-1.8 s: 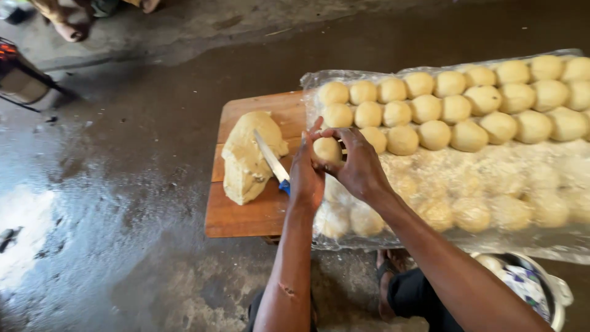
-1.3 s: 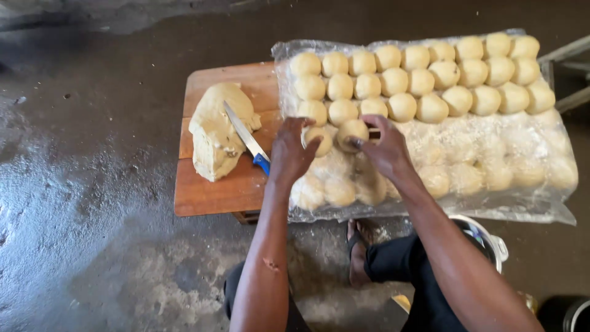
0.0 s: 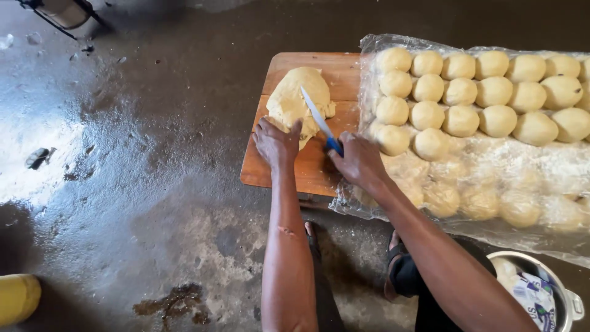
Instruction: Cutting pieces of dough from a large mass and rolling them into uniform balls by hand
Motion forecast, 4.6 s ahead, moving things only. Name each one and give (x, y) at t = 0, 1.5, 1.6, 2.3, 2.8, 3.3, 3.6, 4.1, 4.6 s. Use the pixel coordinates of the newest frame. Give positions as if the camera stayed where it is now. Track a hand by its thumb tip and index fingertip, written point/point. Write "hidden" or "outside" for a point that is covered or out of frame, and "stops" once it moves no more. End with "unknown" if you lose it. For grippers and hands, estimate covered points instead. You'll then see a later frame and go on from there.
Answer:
knife with blue handle: (322, 123) (278, 173) (283, 189) (327, 124) stops
small dough ball: hidden (254, 169) (240, 171) (309, 142) (328, 134) (311, 130) (337, 123) (323, 127) (333, 120)
left hand: (300, 125)/(269, 121) (259, 177)/(245, 166) (246, 178)/(231, 168) (321, 139)/(303, 111) (331, 132)/(321, 117) (306, 133)/(298, 107) (343, 133)/(342, 120) (327, 127)/(325, 113) (332, 130)/(332, 106)
right hand: (329, 155)/(338, 152) (301, 204)/(303, 197) (306, 217)/(309, 209) (316, 140)/(310, 135) (323, 134)/(329, 111) (323, 137)/(326, 121) (330, 135)/(338, 116) (320, 137)/(323, 114) (333, 133)/(336, 115)

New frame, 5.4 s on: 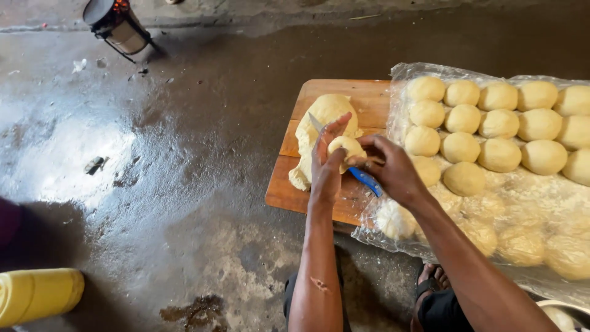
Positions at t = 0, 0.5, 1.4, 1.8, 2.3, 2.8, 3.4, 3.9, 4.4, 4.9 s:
small dough ball: (346, 149) (311, 140) (306, 141) (353, 146) (349, 147) (357, 143) (359, 146) (352, 142) (347, 140) (337, 140)
left hand: (343, 150)/(345, 120) (313, 141)/(302, 123) (311, 141)/(303, 126) (352, 155)/(356, 129) (351, 150)/(346, 134) (361, 149)/(359, 128) (361, 149)/(363, 129) (359, 143)/(352, 123) (350, 139)/(339, 125) (340, 139)/(331, 125)
right hand: (349, 163)/(358, 142) (338, 155)/(340, 139) (356, 150)/(350, 142) (357, 149)/(367, 130) (355, 150)/(353, 135) (364, 155)/(367, 137) (371, 158)/(374, 142) (367, 149)/(372, 137) (375, 142)/(382, 121) (439, 106)/(414, 104)

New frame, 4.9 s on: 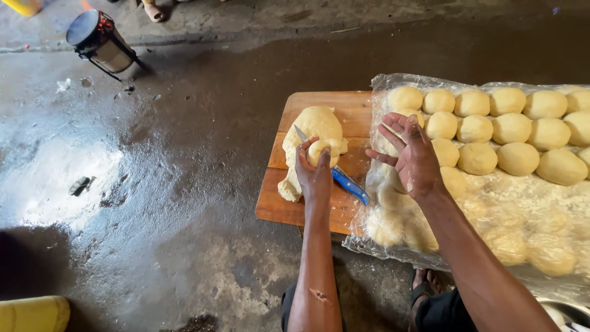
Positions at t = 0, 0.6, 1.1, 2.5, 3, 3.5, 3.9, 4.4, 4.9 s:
small dough ball: (322, 153) (324, 153) (342, 157) (349, 157) (349, 158) (351, 154) (353, 149) (337, 158) (436, 150)
left hand: (325, 152)/(315, 139) (327, 151)/(318, 140) (342, 160)/(339, 143) (351, 156)/(342, 141) (351, 158)/(346, 142) (355, 155)/(348, 140) (355, 154)/(346, 135) (309, 140)/(331, 137) (394, 159)/(398, 140)
right hand: (414, 117)/(392, 116) (423, 114)/(399, 113) (360, 150)/(354, 144) (356, 157)/(360, 147) (356, 164)/(359, 149) (360, 162)/(363, 146) (361, 161)/(367, 141) (345, 167)/(353, 145) (425, 163)/(448, 132)

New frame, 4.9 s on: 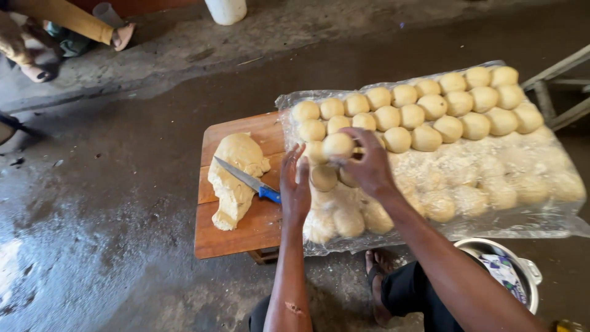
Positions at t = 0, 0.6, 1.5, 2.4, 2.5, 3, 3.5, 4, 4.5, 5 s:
knife with blue handle: (251, 182) (251, 182) (251, 182) (241, 165) (234, 180) (244, 199) (215, 226) (240, 266) (251, 175) (255, 176)
large mass of dough: (236, 176) (236, 176) (236, 176) (247, 165) (246, 167) (249, 170) (244, 168) stops
small dough ball: (338, 147) (381, 167) stops
small dough ball: hidden hidden hidden hidden hidden (229, 216) (199, 231) (140, 217) (213, 229) (239, 224)
left hand: (308, 163)/(307, 146) (353, 191)/(344, 168) (233, 179)/(218, 174) (243, 191)/(232, 180) (235, 201)/(223, 190) (238, 225)/(216, 206) (207, 230)/(189, 224) (157, 204)/(127, 206) (226, 233)/(204, 222) (251, 230)/(241, 213)
right hand: (334, 160)/(344, 130) (376, 181)/(387, 159) (283, 194)/(280, 177) (252, 187)/(263, 188) (251, 198)/(260, 202) (261, 228)/(271, 224) (236, 255)/(246, 246) (237, 276)/(246, 265) (264, 193)/(267, 185) (250, 212)/(231, 208)

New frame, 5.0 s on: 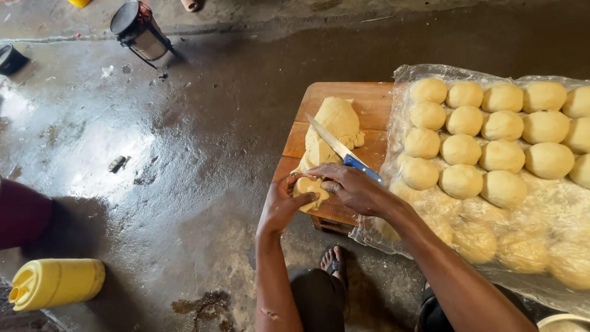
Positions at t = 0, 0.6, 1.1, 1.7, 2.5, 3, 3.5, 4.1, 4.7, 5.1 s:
small dough ball: (310, 190) (317, 189) (305, 168) (352, 151) (341, 157) hidden hidden (355, 140) (359, 137) (362, 139)
left hand: (319, 199)/(314, 180) (326, 195)/(321, 177) (309, 166)/(300, 156) (357, 157)/(352, 130) (343, 160)/(347, 140) unknown
right hand: (324, 183)/(307, 173) (332, 184)/(335, 182) (341, 180)/(337, 181) (367, 150)/(369, 137) (352, 164)/(351, 150) unknown

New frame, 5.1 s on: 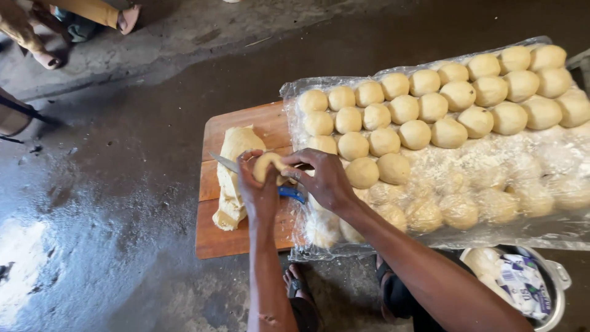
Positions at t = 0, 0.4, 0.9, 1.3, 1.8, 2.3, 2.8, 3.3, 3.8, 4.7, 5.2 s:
small dough ball: (270, 167) (286, 166) (286, 164) (269, 168) (222, 178) (244, 175) (270, 162) (276, 160) (276, 160) (272, 161) (245, 174)
left hand: (275, 168)/(258, 154) (292, 167)/(274, 154) (293, 163)/(285, 149) (276, 165)/(265, 154) (228, 170)/(214, 164) (250, 177)/(253, 166) (275, 160)/(261, 150) (280, 158)/(270, 145) (277, 160)/(268, 141) (271, 159)/(263, 143) (204, 172)/(232, 158)
right hand: (283, 169)/(285, 158) (291, 166)/(294, 148) (293, 166)/(297, 153) (284, 172)/(286, 163) (267, 180)/(257, 151) (260, 173)/(259, 167) (277, 162)/(280, 150) (278, 165)/(287, 152) (284, 166)/(287, 152) (280, 163)/(282, 147) (256, 183)/(260, 157)

